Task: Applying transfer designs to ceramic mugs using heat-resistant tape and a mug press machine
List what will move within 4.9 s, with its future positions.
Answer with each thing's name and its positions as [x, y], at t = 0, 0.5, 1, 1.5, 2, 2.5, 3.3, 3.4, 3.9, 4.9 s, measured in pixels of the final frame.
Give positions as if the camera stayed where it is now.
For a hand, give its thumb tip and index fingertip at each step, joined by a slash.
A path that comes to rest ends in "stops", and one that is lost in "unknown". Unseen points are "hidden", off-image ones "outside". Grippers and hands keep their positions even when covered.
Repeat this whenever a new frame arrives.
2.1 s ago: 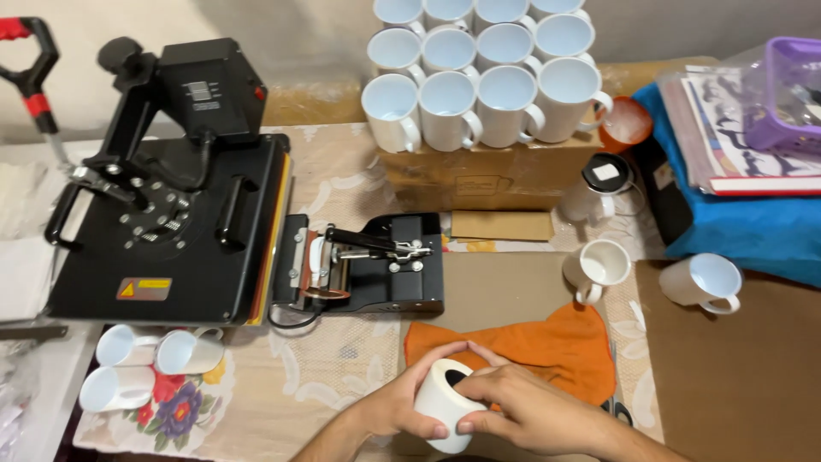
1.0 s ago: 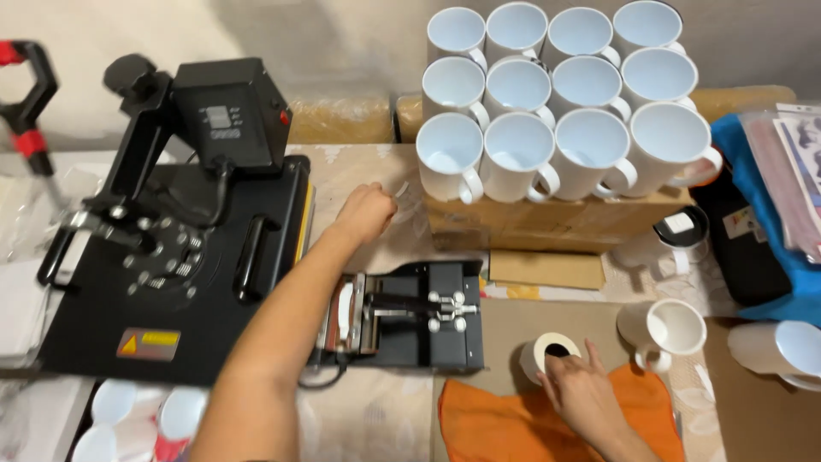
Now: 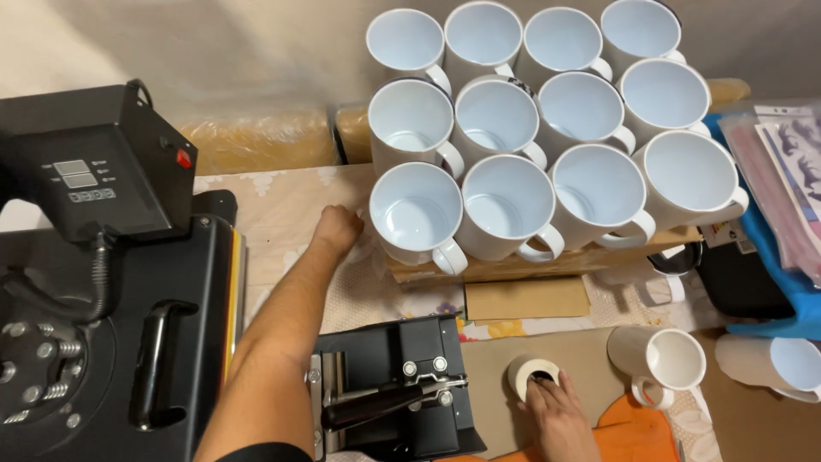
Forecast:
small white label strip: hidden hidden [267, 253] outside outside outside outside outside outside outside
left hand: [348, 237]/[353, 235] [359, 227]/[350, 228] [279, 257]/[277, 252] outside outside outside outside outside outside outside
right hand: [522, 407]/[531, 386] [519, 416]/[531, 393] [559, 457]/[562, 437] outside outside outside outside outside outside outside

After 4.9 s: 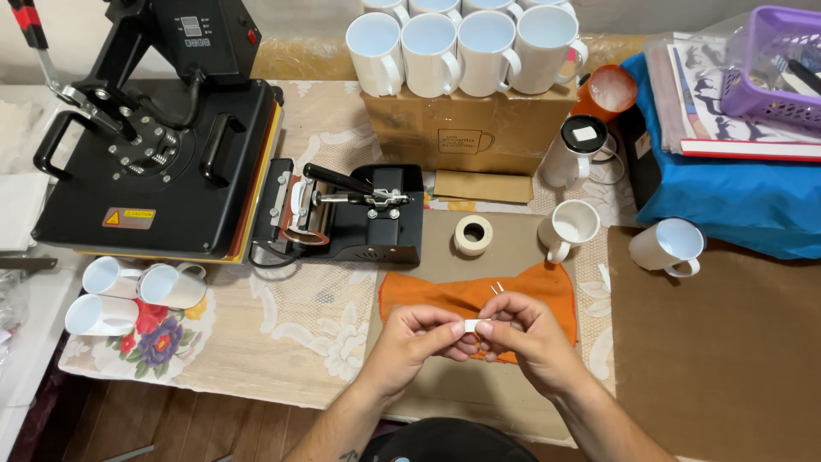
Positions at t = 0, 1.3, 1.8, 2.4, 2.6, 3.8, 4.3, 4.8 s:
white label roll: [472, 236] [472, 236] [472, 236] [467, 238] [468, 235] [466, 280] [465, 288] [461, 283]
small white label strip: [472, 326] [467, 329] [481, 344] hidden hidden hidden hidden [455, 320]
left hand: [462, 328]/[471, 329] [464, 329]/[472, 332] [474, 339]/[479, 345] [462, 326]/[454, 327] [456, 317]/[449, 321] [467, 321]/[455, 252] [470, 331]/[472, 279] [450, 348]/[429, 250]
right hand: [479, 327]/[483, 324] [476, 328]/[474, 326] [502, 339]/[484, 335] [474, 255]/[473, 220] [478, 251]/[470, 221] [492, 304]/[520, 251] [492, 309]/[506, 256] [493, 285]/[508, 241]

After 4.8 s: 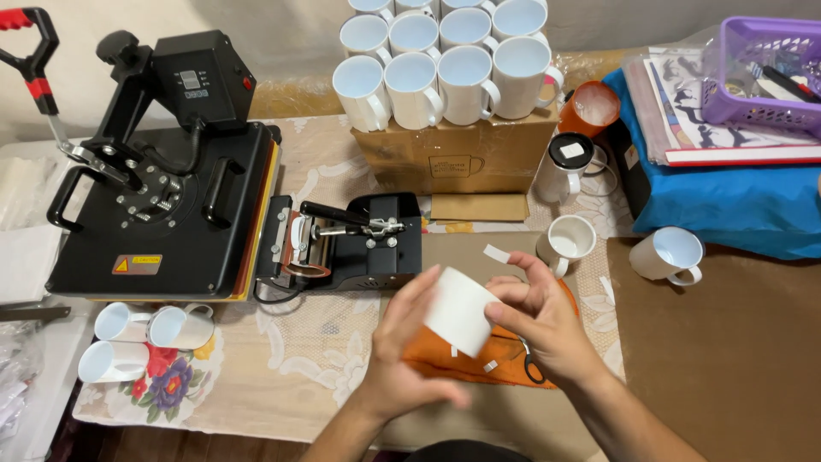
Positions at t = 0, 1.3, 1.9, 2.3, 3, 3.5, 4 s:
white label roll: [459, 311] [427, 330] [429, 332] [439, 333] [442, 347] [447, 342] [441, 321]
left hand: [450, 380]/[425, 281] [428, 367]/[425, 276] [428, 369]/[422, 278] [439, 369]/[437, 281] [408, 292]/[483, 323] [454, 381]/[436, 319] [426, 407]/[419, 380]
right hand: [492, 310]/[504, 264] [471, 339]/[473, 346] [473, 327]/[500, 314] [464, 351]/[478, 301] [486, 327]/[451, 340] [487, 384]/[454, 345] [462, 341]/[445, 313]

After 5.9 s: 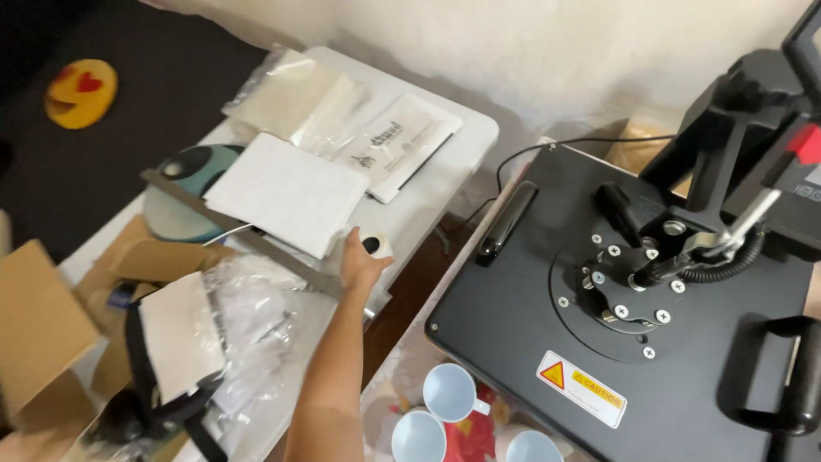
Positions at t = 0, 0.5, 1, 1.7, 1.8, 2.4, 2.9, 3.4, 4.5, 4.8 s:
white label roll: [375, 245] [361, 230] stops
left hand: [391, 262]/[356, 229] [355, 235]/[321, 216] outside outside outside outside outside unknown

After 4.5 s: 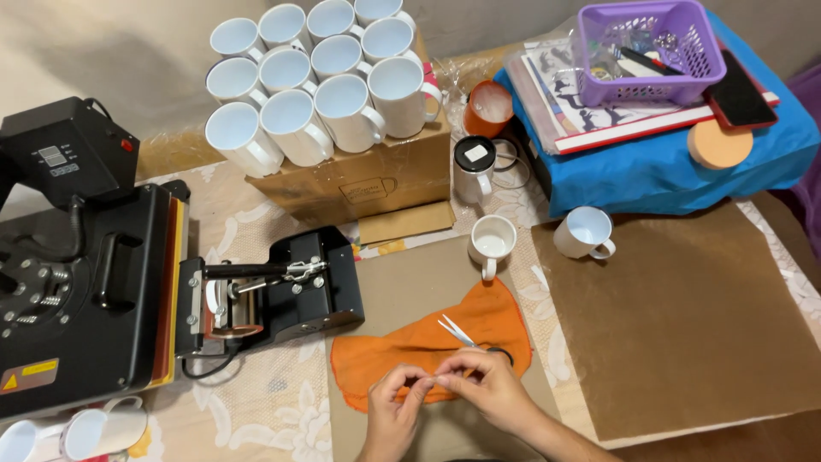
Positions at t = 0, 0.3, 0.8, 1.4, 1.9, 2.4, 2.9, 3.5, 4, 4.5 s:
stack of brown cardboard strips: [405, 223] [405, 223] [405, 223] [405, 223] [405, 223] [405, 223] [404, 220] [442, 337] [365, 428] [364, 442]
left hand: [428, 378]/[429, 383] [427, 356]/[419, 318] [425, 373]/[426, 337] [416, 346]/[422, 332] [420, 370]/[424, 331] [424, 359]/[424, 326] [422, 357]/[421, 327] [378, 327]/[412, 312] [369, 361]/[323, 320] [369, 376]/[349, 334]
right hand: [437, 378]/[437, 380] [479, 208]/[481, 206] [481, 116]/[485, 113] [494, 123]/[487, 121] [489, 89]/[497, 96] [426, 240]/[428, 243] [416, 222]/[418, 225] [462, 336]/[450, 322] [381, 428]/[381, 369] [408, 415]/[376, 408]

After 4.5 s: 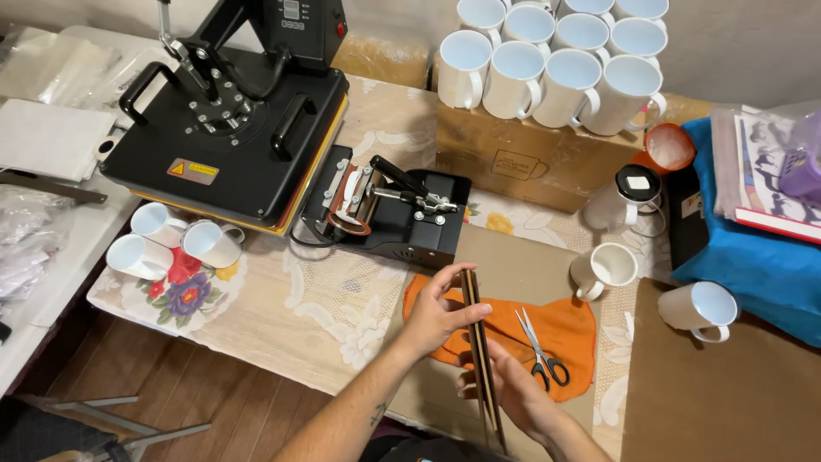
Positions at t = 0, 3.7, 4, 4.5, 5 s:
stack of brown cardboard strips: [481, 353] [121, 89] stops
left hand: [488, 308]/[478, 269] [30, 156]/[28, 148] [94, 245]/[104, 245] [221, 317]/[226, 322] [278, 325]/[284, 331]
right hand: [505, 358]/[461, 341] [242, 267]/[239, 249] [302, 305]/[299, 301] [403, 393]/[403, 374] [475, 390]/[468, 359]

